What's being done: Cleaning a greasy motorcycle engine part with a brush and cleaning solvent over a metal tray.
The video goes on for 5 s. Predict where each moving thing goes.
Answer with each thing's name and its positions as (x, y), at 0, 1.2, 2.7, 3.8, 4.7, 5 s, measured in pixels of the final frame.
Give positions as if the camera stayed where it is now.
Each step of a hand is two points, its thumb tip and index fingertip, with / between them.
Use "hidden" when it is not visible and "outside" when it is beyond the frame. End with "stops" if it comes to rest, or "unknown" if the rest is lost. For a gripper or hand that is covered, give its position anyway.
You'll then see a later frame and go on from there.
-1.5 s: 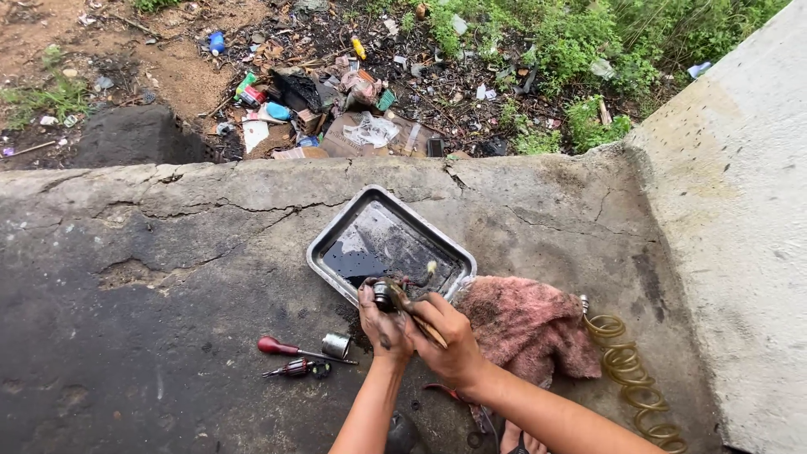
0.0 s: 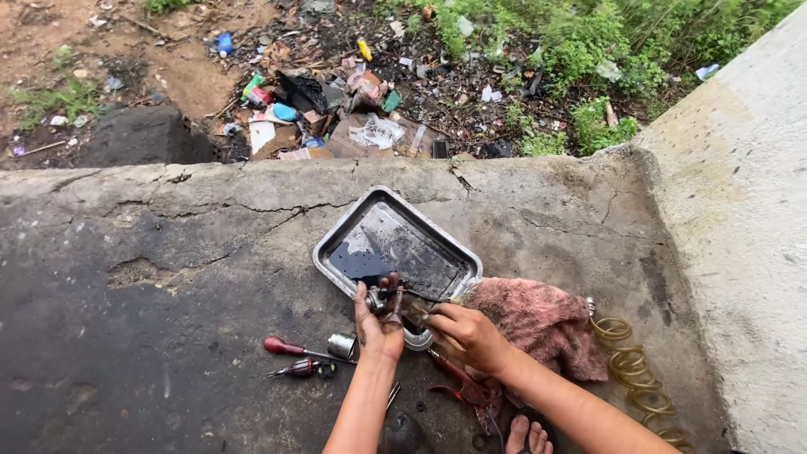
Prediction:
small metal engine part with wire: (381, 298) (379, 305) (388, 296) (311, 305) (344, 298) (348, 304)
left hand: (361, 282)/(378, 280) (348, 289)/(370, 295) (370, 287)/(390, 273) (312, 298)/(297, 288) (326, 292)/(334, 275) (328, 296)/(341, 287)
right hand: (430, 338)/(418, 320) (414, 328)/(418, 317) (416, 327)/(414, 311) (457, 312)/(467, 289) outside/(428, 424) outside

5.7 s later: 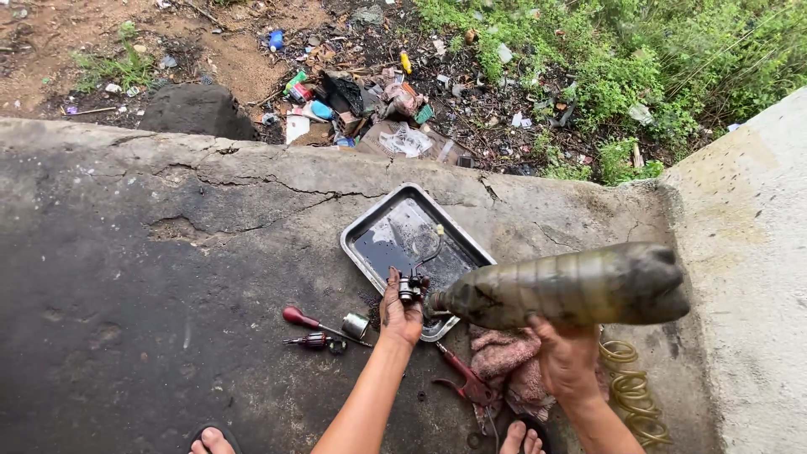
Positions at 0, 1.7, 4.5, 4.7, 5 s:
grimy plastic solvent bottle: (565, 289) (543, 329) hidden (508, 327) (512, 333)
right hand: (537, 318)/(553, 286) (513, 429)/(510, 411) unknown

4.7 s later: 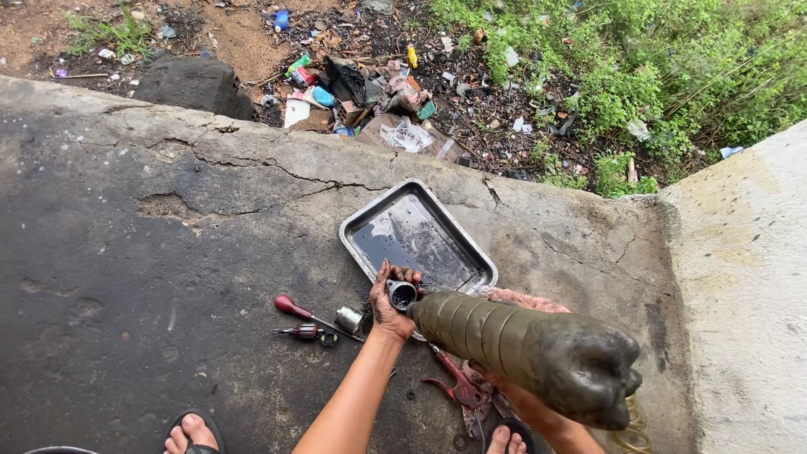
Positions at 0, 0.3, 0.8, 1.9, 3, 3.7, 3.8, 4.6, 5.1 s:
small metal engine part with wire: (402, 294) (402, 300) (412, 286) (442, 257) (420, 289) (423, 288) (424, 287) (419, 284) (394, 270)
grimy plastic solvent bottle: (527, 351) (519, 351) (580, 286) (622, 291) (563, 348) (558, 350) (561, 349) (584, 331) (475, 378)
left hand: (383, 261)/(397, 275) (382, 270)/(402, 281) (405, 260)/(413, 269) (460, 282)/(452, 244) (410, 267)/(426, 278) (407, 271)/(420, 280) (408, 270)/(420, 279) (409, 277)/(416, 271) (385, 263)/(390, 259)
right hand: (458, 453)/(480, 394) (476, 345)/(489, 302) (572, 296)/(571, 286) (646, 305)/(621, 279) (490, 418)/(501, 392) (508, 392)/(514, 372) (514, 381)/(520, 362) (524, 340)/(538, 325) (509, 359)/(480, 357)

